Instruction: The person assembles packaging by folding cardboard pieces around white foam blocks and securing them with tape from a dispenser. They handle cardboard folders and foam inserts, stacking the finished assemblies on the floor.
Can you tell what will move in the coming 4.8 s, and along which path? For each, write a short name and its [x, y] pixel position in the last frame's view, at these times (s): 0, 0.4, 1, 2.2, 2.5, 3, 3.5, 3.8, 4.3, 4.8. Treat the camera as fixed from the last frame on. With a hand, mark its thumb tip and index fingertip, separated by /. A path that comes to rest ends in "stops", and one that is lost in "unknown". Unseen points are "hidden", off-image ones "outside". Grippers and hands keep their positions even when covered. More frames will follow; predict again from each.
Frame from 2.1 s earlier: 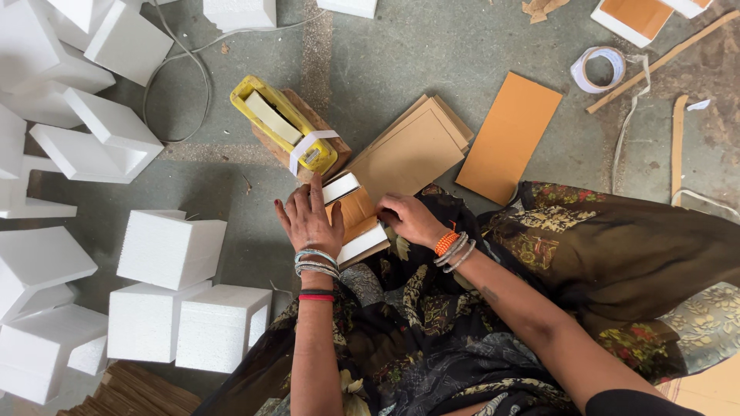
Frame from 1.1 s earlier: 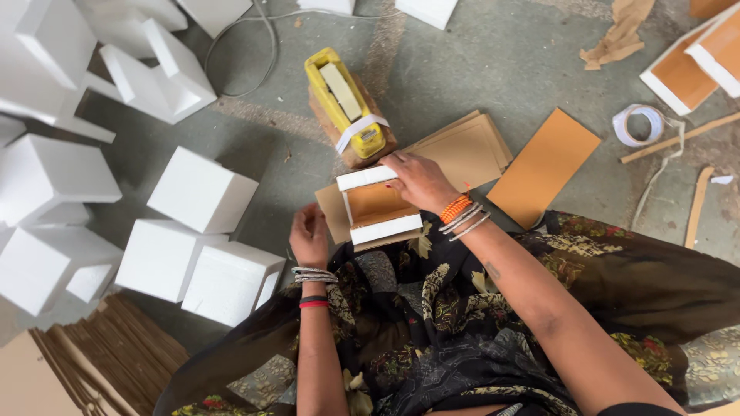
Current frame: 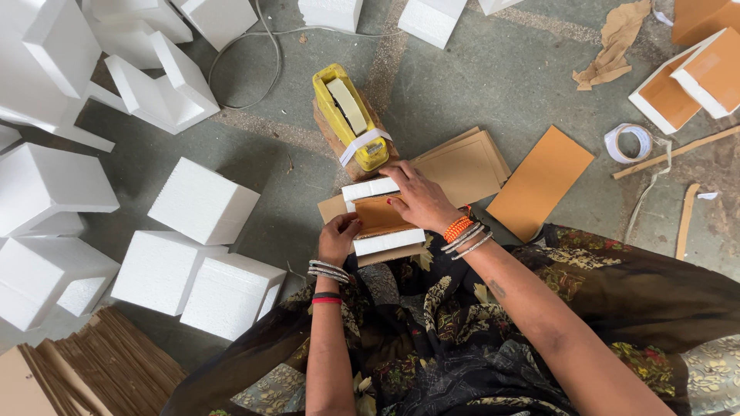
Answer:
left hand: [358, 222]/[355, 216] [360, 220]/[356, 216] [357, 219]/[350, 214] [380, 241]/[356, 218] [404, 247]/[366, 215] [406, 257]/[377, 227] [390, 246]/[374, 227] [399, 245]/[375, 217] [379, 200]/[363, 164] [379, 199]/[363, 181]
right hand: [390, 202]/[386, 172] [388, 206]/[382, 165] [386, 211]/[383, 170] [388, 197]/[385, 172] [387, 200]/[385, 174] [386, 200]/[385, 173] [384, 201]/[383, 173] [387, 197]/[381, 176] [383, 195]/[383, 172] [391, 139]/[390, 131]

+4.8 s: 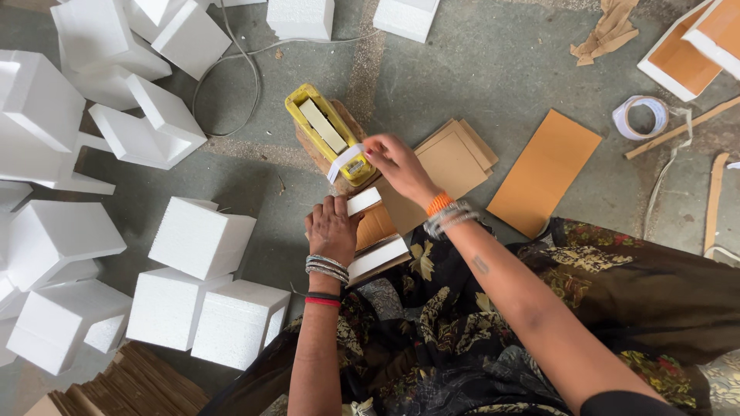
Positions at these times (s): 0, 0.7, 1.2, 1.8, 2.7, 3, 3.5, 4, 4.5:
U-shaped white foam block with orange cardboard: [364, 231] [363, 231] [365, 234] [367, 236] [375, 248] [367, 243] [368, 236] [388, 215] [384, 210]
left hand: [361, 217]/[343, 201] [358, 215]/[342, 200] [354, 218]/[344, 199] [353, 223]/[346, 199] [363, 240]/[363, 213] [358, 229]/[357, 205] [356, 222]/[342, 200] [355, 211]/[344, 192] [354, 206]/[342, 188]
right hand: [366, 155]/[365, 146] [381, 219]/[382, 217] [381, 208]/[387, 176] [360, 182]/[356, 147] [377, 200]/[377, 162] [378, 187]/[378, 169] [381, 211]/[385, 185] [364, 146]/[361, 143] [369, 213]/[372, 212]

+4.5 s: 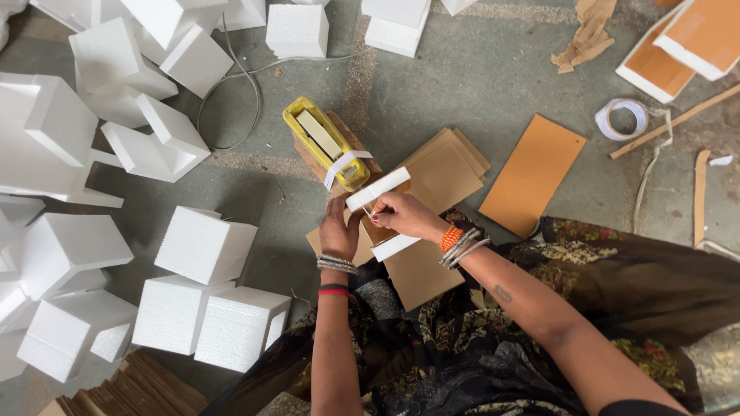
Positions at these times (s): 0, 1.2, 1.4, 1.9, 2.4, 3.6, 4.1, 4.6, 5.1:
U-shaped white foam block with orange cardboard: [390, 215] [390, 223] [391, 226] [395, 229] [402, 236] [407, 203] [374, 241] [371, 229] [372, 232]
left hand: [361, 212]/[348, 194] [373, 210]/[352, 195] [375, 216]/[357, 199] [377, 219]/[360, 200] [382, 232]/[369, 210] [414, 264]/[394, 236] [359, 231]/[341, 210] [360, 214]/[344, 193] [357, 227]/[332, 199]
right hand: [375, 218]/[378, 217] [362, 182]/[360, 155] [361, 197]/[357, 158] [357, 187]/[355, 151] [369, 196]/[363, 162] [425, 222]/[438, 175] [415, 275]/[419, 237] [398, 206]/[397, 179] [379, 209]/[374, 188]

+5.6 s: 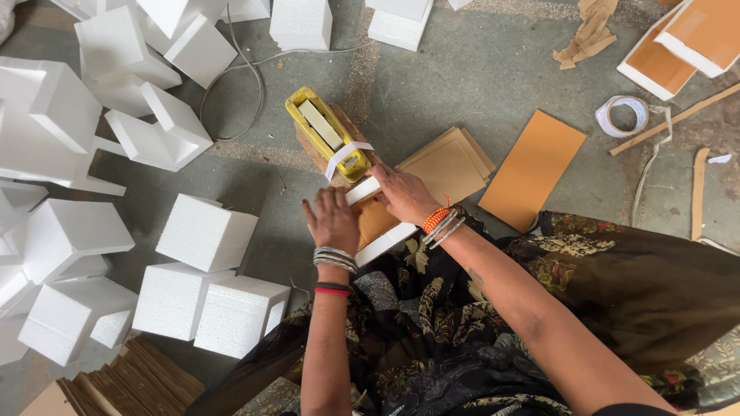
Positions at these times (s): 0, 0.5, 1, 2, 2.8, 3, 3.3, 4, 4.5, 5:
U-shaped white foam block with orange cardboard: [372, 220] [371, 222] [376, 220] [373, 218] [381, 224] [381, 227] [391, 242] [402, 230] [394, 210] [394, 205]
left hand: [360, 210]/[336, 189] [364, 205]/[343, 181] [366, 206]/[353, 189] [358, 208]/[347, 186] [365, 211]/[354, 190] [367, 213]/[357, 187] [379, 235]/[375, 212] [383, 220]/[374, 198] [373, 205]/[359, 188] [368, 204]/[354, 186]
right hand: [382, 197]/[375, 174] [384, 199]/[370, 170] [348, 156]/[353, 154] [380, 205]/[385, 172] [357, 170]/[355, 144] [361, 175]/[359, 142] [385, 207]/[377, 166] [405, 208]/[392, 190] [373, 159]/[356, 141] [378, 214]/[380, 213]

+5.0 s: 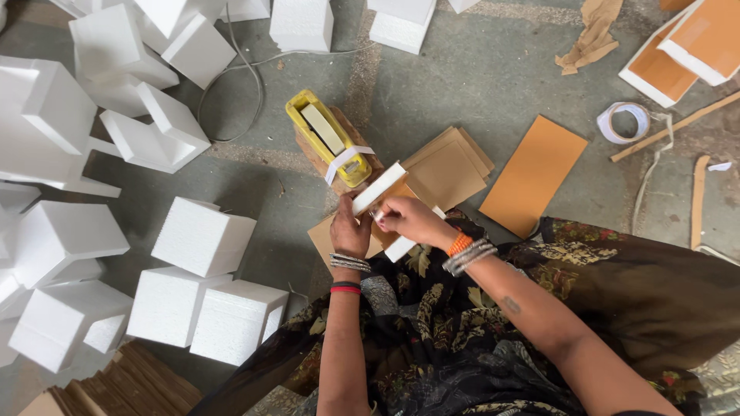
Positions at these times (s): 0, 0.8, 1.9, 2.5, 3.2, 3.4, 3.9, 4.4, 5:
U-shaped white foam block with orange cardboard: [395, 213] [394, 213] [398, 225] [402, 242] [402, 238] [400, 240] [408, 236] [380, 228] [376, 226]
left hand: [369, 211]/[355, 193] [380, 212]/[369, 193] [381, 216]/[369, 201] [385, 233]/[366, 218] [392, 231]/[376, 212] [390, 238]/[369, 215] [388, 242]/[358, 213] [364, 223]/[349, 201] [365, 216]/[347, 195]
right hand: [380, 222]/[382, 221] [381, 221]/[384, 223] [360, 184]/[361, 147] [368, 202]/[364, 162] [363, 191]/[368, 158] [361, 208]/[366, 163] [429, 239]/[412, 215] [421, 209]/[415, 192] [369, 207]/[370, 207]

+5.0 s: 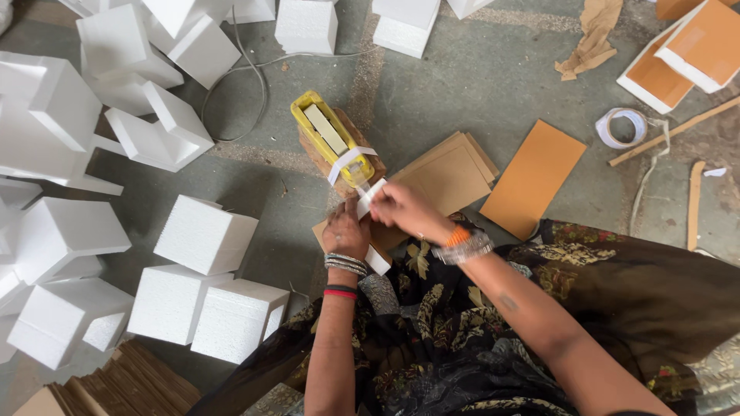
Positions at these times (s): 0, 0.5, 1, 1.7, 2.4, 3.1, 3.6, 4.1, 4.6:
U-shaped white foam block with orange cardboard: [380, 226] [391, 225] [390, 225] [391, 227] [392, 235] [396, 243] [407, 252] [409, 260] [407, 279]
left hand: [369, 216]/[352, 196] [368, 219]/[359, 196] [369, 220]/[362, 198] [369, 223]/[361, 199] [375, 232]/[370, 209] [375, 238]/[366, 214] [394, 262]/[397, 238] [414, 270]/[392, 245] [384, 249]/[379, 242]
right hand: [374, 208]/[374, 208] [390, 235]/[392, 226] [384, 225]/[381, 219] [382, 223]/[382, 223] [397, 216]/[392, 175] [364, 196]/[360, 154] [395, 229]/[388, 192] [392, 223]/[394, 206] [399, 247]/[393, 226]

